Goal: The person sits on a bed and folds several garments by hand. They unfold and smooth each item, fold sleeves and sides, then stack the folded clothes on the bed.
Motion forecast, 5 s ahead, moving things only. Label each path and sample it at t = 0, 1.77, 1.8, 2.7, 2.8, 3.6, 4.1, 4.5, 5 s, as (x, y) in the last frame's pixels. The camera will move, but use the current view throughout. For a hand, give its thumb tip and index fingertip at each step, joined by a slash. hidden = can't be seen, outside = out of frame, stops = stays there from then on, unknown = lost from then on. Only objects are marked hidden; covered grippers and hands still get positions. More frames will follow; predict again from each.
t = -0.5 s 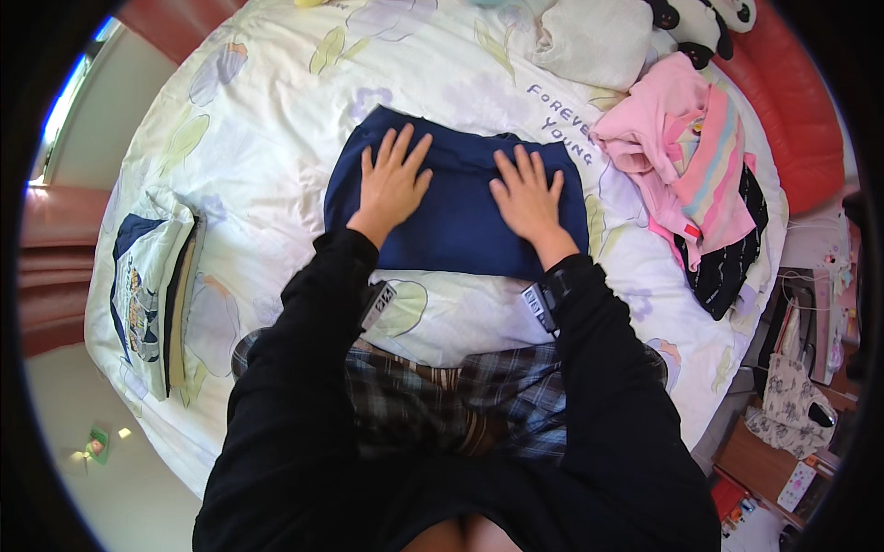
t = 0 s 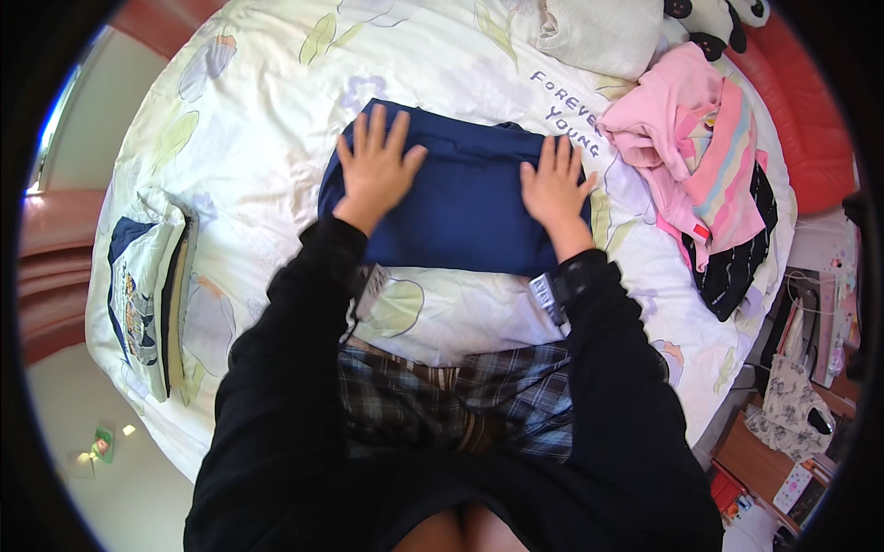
navy blue sweatshirt: (459, 193) (454, 191) (454, 191) (462, 190) (459, 192) (421, 181) (579, 94) (464, 160) (438, 203)
left hand: (421, 150)/(404, 115) (346, 198)/(350, 205) (345, 197)/(350, 205) (346, 198)/(347, 215) (344, 199)/(335, 211) (503, 191)/(512, 158) (509, 58)/(492, 27) (334, 181)/(334, 172) (319, 199)/(309, 200)
right hand: (526, 165)/(552, 139) (560, 223)/(559, 220) (560, 222)/(559, 220) (572, 210)/(561, 218) (566, 214)/(558, 216) (586, 192)/(555, 204) (464, 199)/(431, 190) (579, 212)/(552, 198) (536, 226)/(546, 218)

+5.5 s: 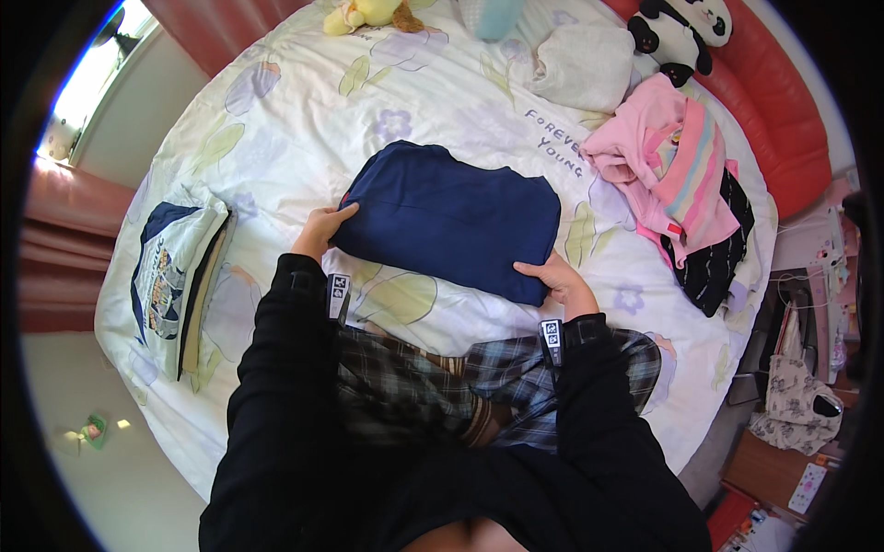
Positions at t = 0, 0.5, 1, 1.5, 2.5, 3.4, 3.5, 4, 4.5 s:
navy blue sweatshirt: (449, 222) (383, 205) (134, 264) (172, 274) (164, 273) stops
left hand: (357, 205)/(353, 213) (246, 215)/(254, 171) (99, 353)/(87, 325) (168, 362)/(157, 351) (179, 290)/(166, 285) (191, 268)/(168, 252) (227, 257)/(215, 228) (355, 229)/(356, 226) (360, 242)/(350, 263)
right hand: (517, 261)/(522, 244) (552, 156)/(548, 139) (170, 145)/(184, 120) (213, 204)/(217, 195) (189, 276)/(176, 258) (523, 243)/(530, 203) (552, 261)/(560, 220) (545, 289)/(542, 283) (542, 249)/(554, 268)

